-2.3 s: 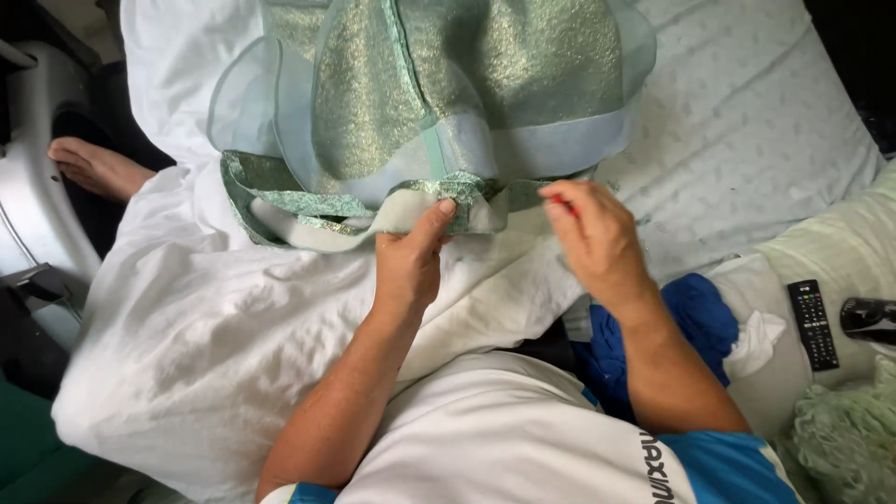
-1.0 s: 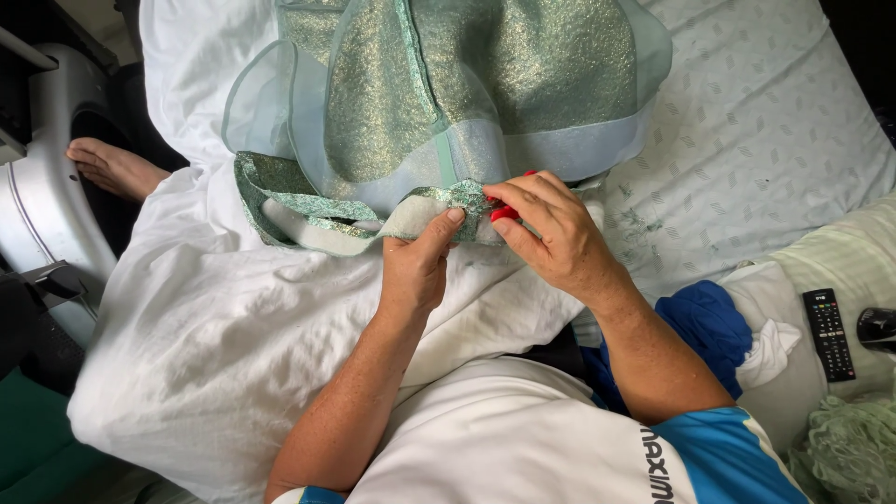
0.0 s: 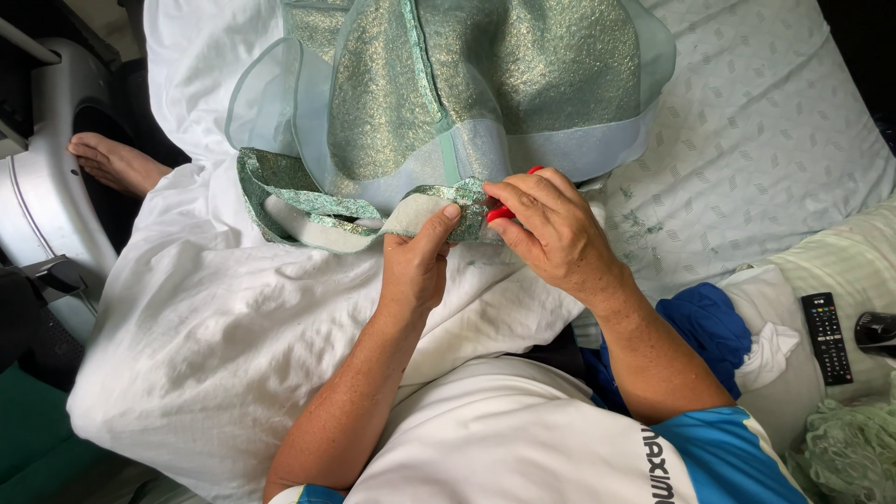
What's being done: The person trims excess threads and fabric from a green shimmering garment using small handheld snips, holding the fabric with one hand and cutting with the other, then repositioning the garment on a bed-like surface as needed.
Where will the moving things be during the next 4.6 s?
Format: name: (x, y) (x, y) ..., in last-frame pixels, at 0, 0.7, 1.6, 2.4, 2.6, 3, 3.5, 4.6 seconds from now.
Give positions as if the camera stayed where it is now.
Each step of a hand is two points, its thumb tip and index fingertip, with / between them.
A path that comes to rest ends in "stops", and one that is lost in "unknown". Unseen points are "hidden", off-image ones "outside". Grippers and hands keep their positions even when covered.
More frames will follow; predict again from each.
green shimmering garment: (448, 119) (448, 119) (446, 125) (452, 121) (447, 124) (455, 133) (449, 137) (449, 146)
small red thread snips: (501, 211) (508, 206) (689, 234) (755, 122) (730, 138) (509, 254) (662, 160) (509, 208)
left hand: (450, 211)/(445, 204) (437, 206)/(442, 202) (405, 192)/(416, 189) (405, 247)/(413, 232) (329, 210)/(358, 198) (265, 242)/(319, 219) (225, 312)/(252, 286) (390, 254)/(366, 208)
right hand: (492, 225)/(490, 185) (498, 219)/(496, 181) (671, 232)/(685, 231) (758, 100)/(754, 103) (763, 86)/(766, 96) (473, 257)/(471, 223) (633, 148)/(633, 142) (479, 214)/(478, 205)

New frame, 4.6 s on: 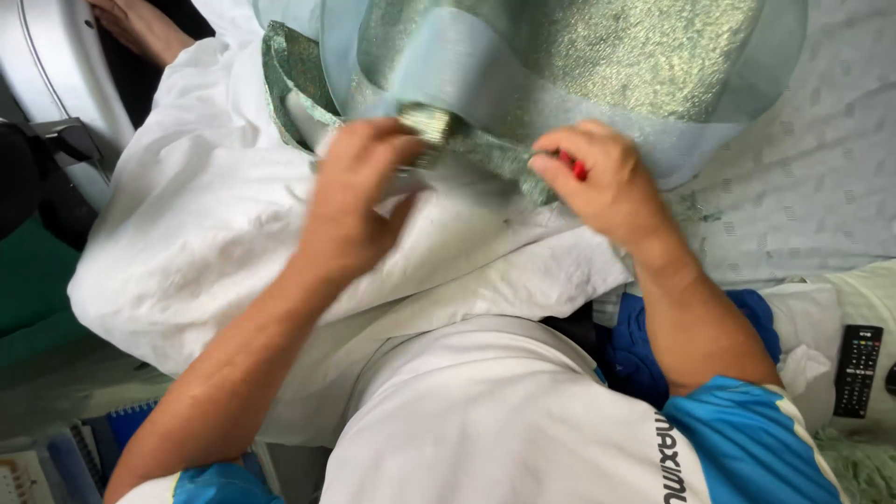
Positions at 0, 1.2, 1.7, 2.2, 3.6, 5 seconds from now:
green shimmering garment: (525, 77) (514, 90) (511, 80) (521, 55) (529, 41) (519, 43)
small red thread snips: (573, 165) (520, 260) (599, 204) (625, 187) (607, 164) (598, 164)
left hand: (432, 189)/(419, 132) (433, 161)/(445, 164) (489, 189)/(492, 163) (526, 140)/(530, 126) (516, 137)/(531, 128) (517, 147)/(528, 137)
right hand: (537, 164)/(539, 155) (521, 244)/(521, 240) (560, 216)/(574, 173) (598, 193)/(620, 140) (590, 170)/(612, 131) (582, 173)/(604, 132)

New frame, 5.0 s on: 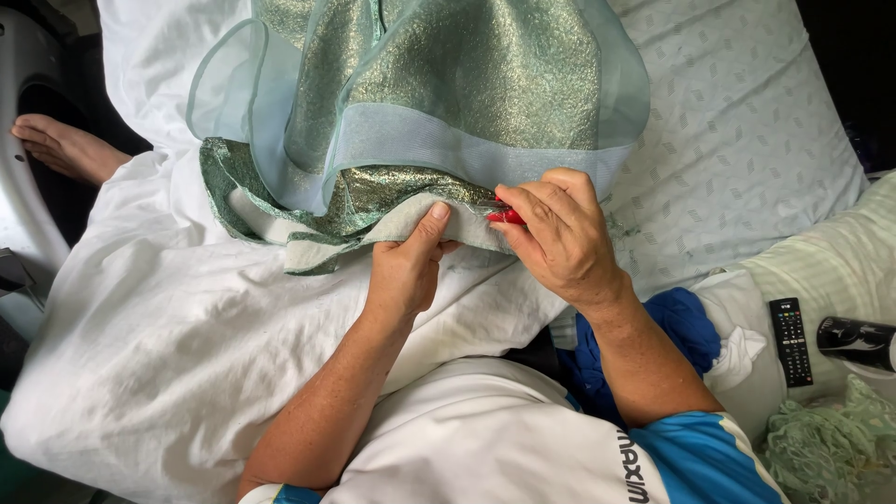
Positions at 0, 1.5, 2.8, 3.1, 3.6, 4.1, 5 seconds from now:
small red thread snips: (507, 214) (497, 215) (499, 217) (494, 217) (493, 217) (493, 219) (486, 220)
left hand: (438, 210)/(446, 199) (463, 223)/(471, 214) (472, 230)/(477, 217) (470, 231)/(475, 216) (471, 232)/(476, 219) (468, 234)/(476, 221) (468, 238)/(475, 226)
right hand: (497, 223)/(503, 188) (491, 220)/(494, 188) (491, 223)/(492, 191) (490, 224)/(488, 192) (489, 224)/(488, 193) (489, 227)/(487, 194) (488, 227)/(481, 195)

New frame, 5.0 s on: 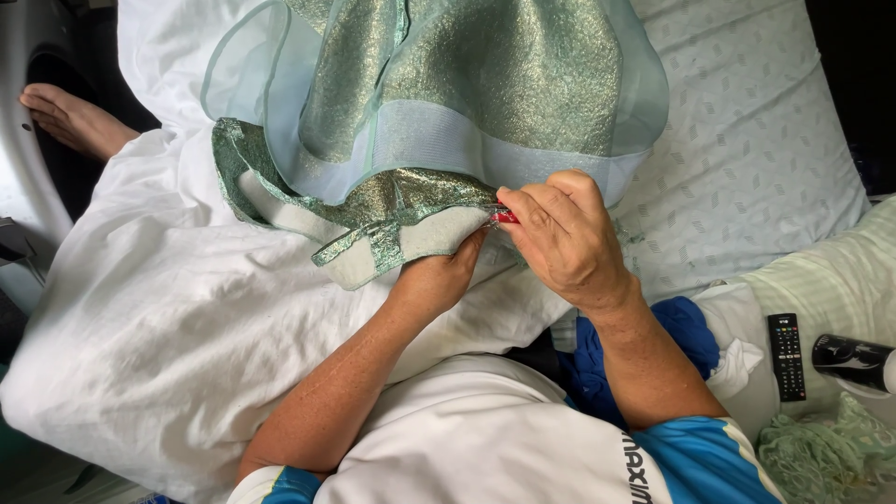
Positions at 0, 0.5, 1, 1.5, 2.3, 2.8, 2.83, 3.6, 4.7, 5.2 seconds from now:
small red thread snips: (505, 214) (504, 215) (556, 214) (543, 223) (644, 227) (519, 207) (519, 207) (504, 213) (534, 228) (502, 225)
left hand: (482, 233)/(489, 222) (481, 233)/(489, 222) (470, 211)/(473, 199) (461, 212)/(467, 200) (450, 206)/(454, 190) (469, 222)/(476, 211) (468, 221)/(474, 209) (472, 225)/(480, 211) (451, 207)/(481, 201) (427, 195)/(478, 191)
right hand: (505, 223)/(504, 189) (504, 223)/(500, 187) (542, 220)/(545, 186) (506, 208)/(515, 200) (628, 236)/(656, 217) (527, 216)/(511, 183) (527, 216)/(511, 182) (503, 225)/(494, 187) (506, 209)/(517, 205) (482, 211)/(495, 190)

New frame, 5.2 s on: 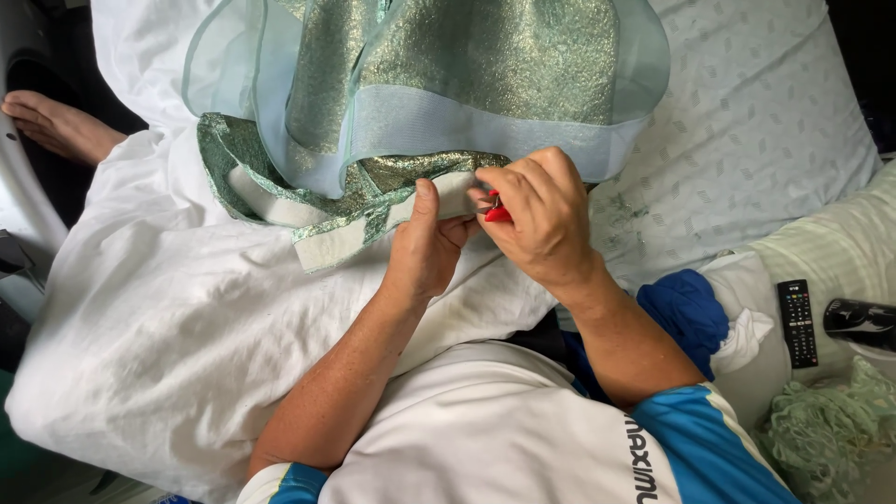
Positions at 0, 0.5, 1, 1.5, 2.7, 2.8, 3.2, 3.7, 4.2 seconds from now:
green shimmering garment: (427, 109) (428, 108) (424, 112) (423, 100) (448, 110) (442, 110) (443, 106) (455, 108) (452, 95)
small red thread snips: (496, 209) (510, 211) (664, 175) (683, 195) (536, 266) (566, 240) (550, 211) (528, 213) (492, 222)
left hand: (419, 183)/(472, 175) (401, 175)/(462, 167) (372, 158)/(444, 157) (311, 127)/(375, 96) (456, 209)/(459, 189) (455, 203)/(459, 185) (426, 181)/(436, 161) (390, 166)/(423, 154) (418, 171)/(427, 148)
right hand: (475, 196)/(486, 173) (492, 193)/(500, 187) (629, 174)/(632, 177) (672, 190)/(679, 191) (523, 228)/(517, 211) (532, 231)/(547, 204) (517, 208)/(523, 185) (494, 221)/(509, 196) (479, 234)/(474, 174)

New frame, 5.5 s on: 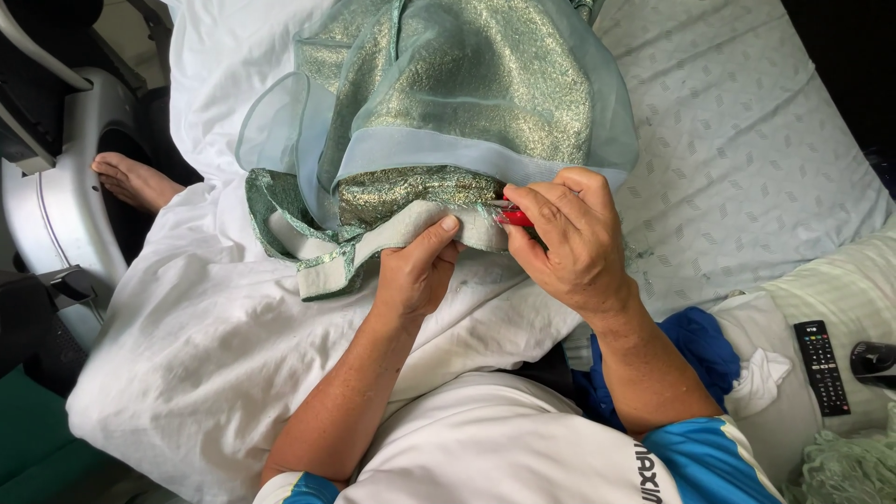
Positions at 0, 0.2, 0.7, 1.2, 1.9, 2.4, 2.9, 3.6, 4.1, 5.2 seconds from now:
small red thread snips: (515, 214) (514, 216) (512, 216) (514, 216) (506, 218) (500, 219) (501, 218) (499, 219) (493, 220) (491, 223)
left hand: (447, 224)/(450, 212) (449, 226)/(451, 218) (453, 227)/(455, 222) (458, 230)/(457, 223) (460, 232)/(463, 220) (468, 233)/(473, 222) (472, 235)/(477, 221) (471, 235)/(477, 223) (474, 237)/(481, 224) (474, 242)/(483, 229)
right hand: (515, 220)/(511, 185) (515, 221)/(508, 189) (512, 220)/(507, 190) (516, 218)/(508, 191) (513, 218)/(502, 192) (510, 221)/(498, 191) (508, 221)/(496, 192) (505, 223)/(494, 193) (501, 222)/(489, 195) (502, 224)/(486, 197)

